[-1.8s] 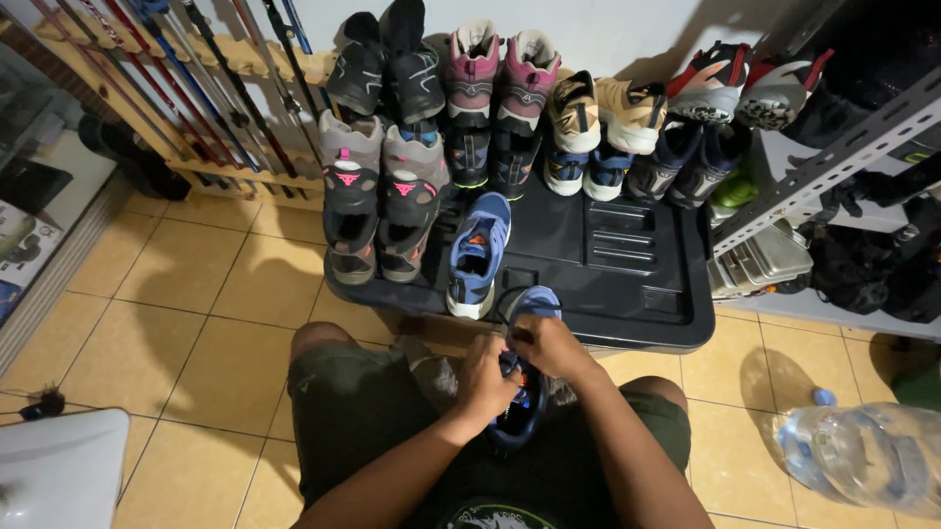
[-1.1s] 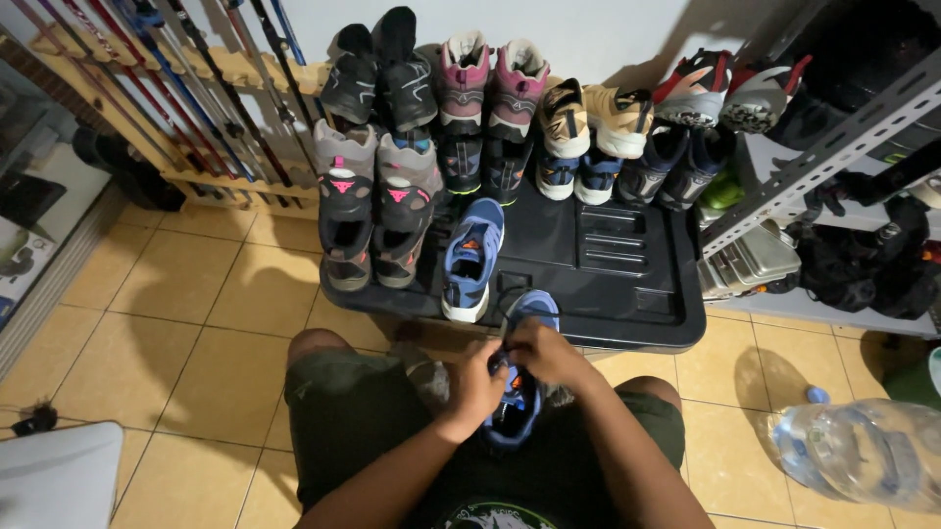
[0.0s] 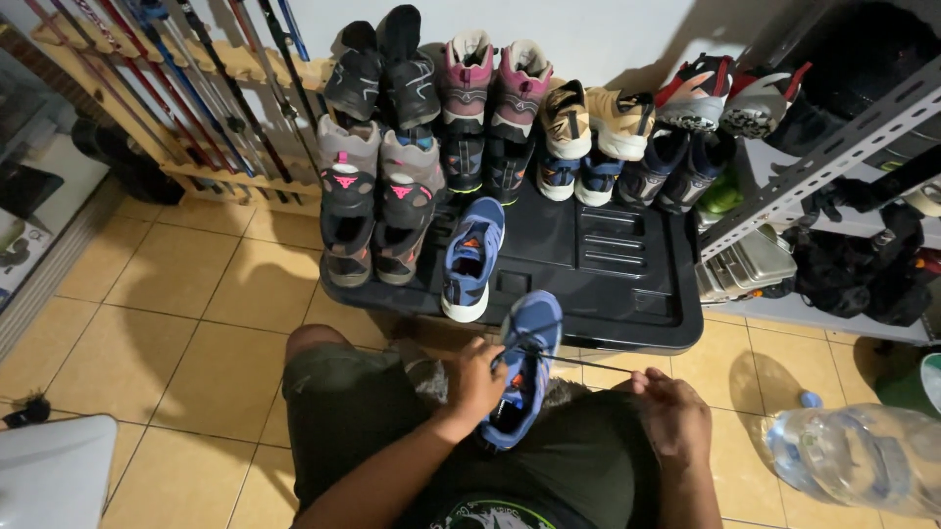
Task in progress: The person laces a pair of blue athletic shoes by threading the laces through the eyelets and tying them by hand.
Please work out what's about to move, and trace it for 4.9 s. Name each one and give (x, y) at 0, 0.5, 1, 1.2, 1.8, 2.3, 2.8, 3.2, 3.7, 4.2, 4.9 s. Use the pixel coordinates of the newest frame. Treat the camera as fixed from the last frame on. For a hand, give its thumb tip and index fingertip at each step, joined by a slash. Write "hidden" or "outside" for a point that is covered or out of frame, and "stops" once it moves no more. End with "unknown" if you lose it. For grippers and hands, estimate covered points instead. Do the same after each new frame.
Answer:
blue athletic shoe: (522, 370) (537, 377) (539, 381) (544, 386) (516, 370) (515, 368) (514, 373) (510, 371) (510, 371) (520, 372) (518, 377)
black shoelace: (566, 360) (558, 372) (565, 359) (565, 355) (536, 365) (577, 377) (531, 359) (522, 357) (521, 354) (534, 358) (528, 362)
left hand: (499, 361)/(502, 347) (510, 369)/(518, 358) (520, 381)/(528, 365) (527, 380)/(536, 371) (498, 364)/(500, 348) (494, 363)/(495, 351) (521, 341)/(521, 329) (512, 342)/(507, 351) (517, 344)/(508, 349) (506, 363)/(502, 351) (454, 308)/(451, 308)
right hand: (659, 382)/(652, 382) (604, 354)/(596, 373) (595, 334)/(594, 346) (594, 314)/(588, 315) (562, 387)/(561, 404) (726, 434)/(733, 443) (541, 373)/(541, 363) (540, 376)/(541, 383) (548, 378)/(543, 385) (566, 377)/(556, 377) (560, 383)/(558, 390)

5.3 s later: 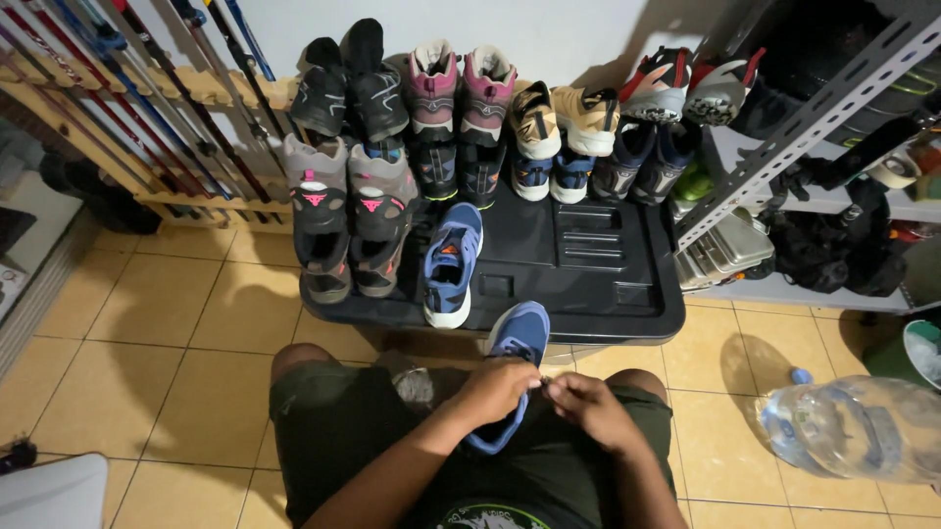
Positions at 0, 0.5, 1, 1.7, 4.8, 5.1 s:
black shoelace: (526, 367) (587, 379) (570, 369) (523, 359) hidden hidden
left hand: (536, 377)/(544, 372) (488, 340)/(490, 344) (507, 376)/(509, 358) (503, 380)/(509, 370) unknown
right hand: (552, 389)/(555, 403) (735, 441)/(728, 449) (684, 399)/(689, 403) (526, 385)/(526, 379) unknown

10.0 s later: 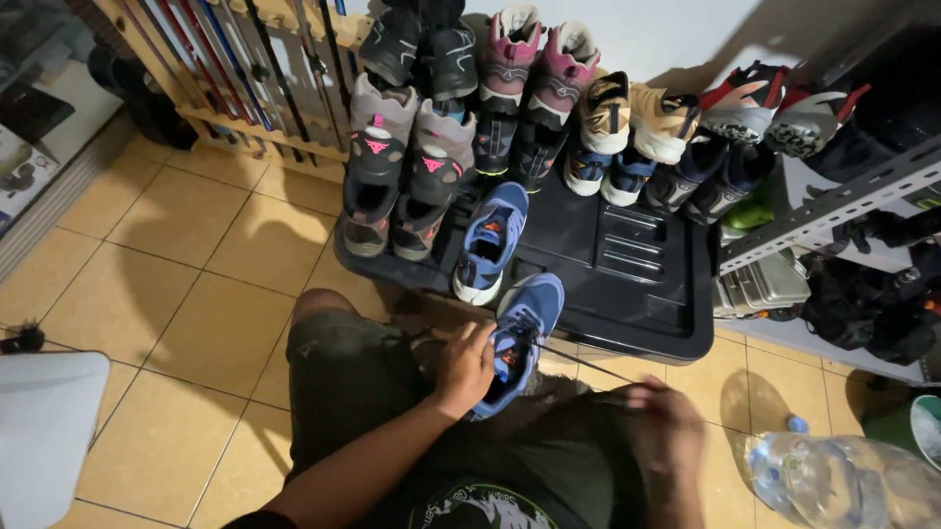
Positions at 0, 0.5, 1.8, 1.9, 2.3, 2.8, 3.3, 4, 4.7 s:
blue athletic shoe: (518, 345) (524, 347) (539, 347) (539, 347) (539, 347) (531, 352) (538, 346) (539, 343) (532, 350)
black shoelace: (551, 348) (561, 360) (539, 343) (541, 347) (596, 382) (536, 335) (533, 340) (530, 342) (580, 379)
left hand: (487, 340)/(495, 322) (490, 346)/(502, 320) (464, 284)/(471, 264) (443, 261)/(445, 242) (586, 370)/(603, 343) (493, 302)/(507, 301) (526, 370)/(523, 378) (533, 377)/(521, 385) (503, 362)/(506, 330)
right hand: (650, 398)/(644, 389) (709, 426)/(713, 433) (650, 425)/(644, 435) (694, 449)/(686, 458) (654, 415)/(641, 402) (550, 371)/(553, 362) (531, 389)/(529, 382) (533, 384)/(532, 377) (781, 440)/(790, 437)

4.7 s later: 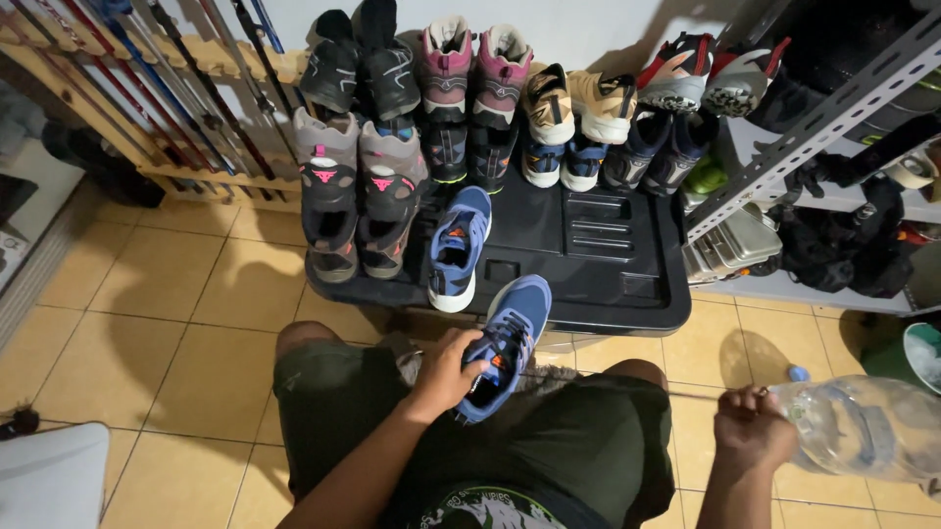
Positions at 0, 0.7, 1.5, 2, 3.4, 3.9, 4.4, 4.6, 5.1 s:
blue athletic shoe: (503, 348) (505, 353) (505, 353) (499, 352) (517, 358) (520, 345) (522, 334) (506, 347) (499, 324)
black shoelace: (566, 367) (497, 343) (585, 360) (502, 343) (526, 339) (523, 337) stops
left hand: (483, 364)/(481, 333) (481, 359)/(479, 351) (476, 349)/(478, 347) (469, 352)/(473, 338) (433, 324)/(434, 322) unknown
right hand: (764, 394)/(771, 390) (505, 348)/(512, 331) (754, 360)/(762, 352) (501, 365)/(508, 372) (509, 368)/(508, 357) unknown

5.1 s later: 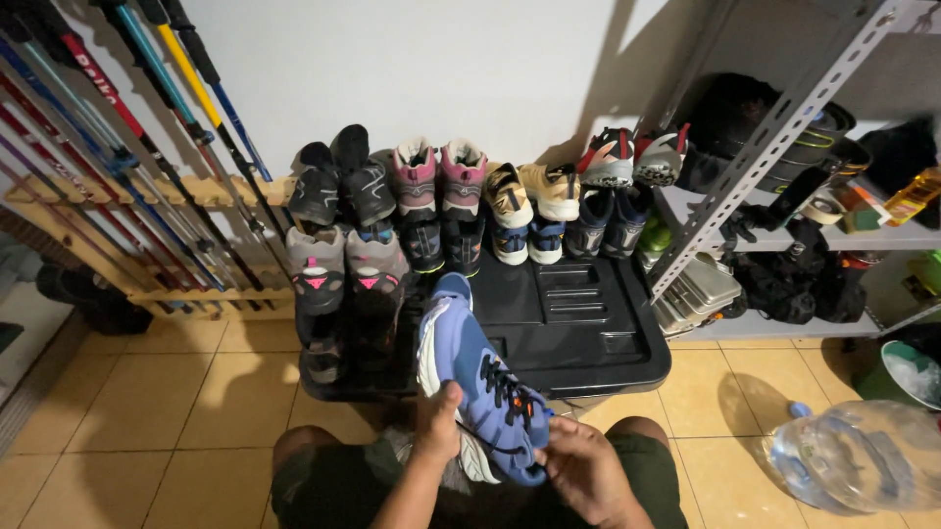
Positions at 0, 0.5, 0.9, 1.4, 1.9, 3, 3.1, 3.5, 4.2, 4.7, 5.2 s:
blue athletic shoe: (482, 394) (482, 397) (486, 409) (499, 419) (499, 428) stops
black shoelace: (504, 391) (504, 391) (504, 391) (504, 391) (504, 391) (495, 409) (496, 409) (493, 411) (497, 409) (495, 413) (498, 417)
left hand: (457, 387)/(455, 357) (443, 384)/(445, 350) (448, 380)/(458, 363) (492, 430)/(483, 415) (477, 450)/(473, 460) (472, 453)/(464, 456) (471, 451)/(465, 457) (480, 442)/(477, 432) (496, 466)/(500, 436) (512, 447)/(501, 437) (505, 448)/(495, 442)
right hand: (552, 424)/(543, 431) (545, 430)/(538, 421) (548, 444)/(565, 468) (509, 442)/(523, 459) (534, 456)/(528, 434) (574, 449)/(566, 447) (575, 446)/(560, 444) (528, 451)/(530, 434) (536, 437)/(535, 449) (543, 443)/(541, 454) (525, 461)/(529, 430)

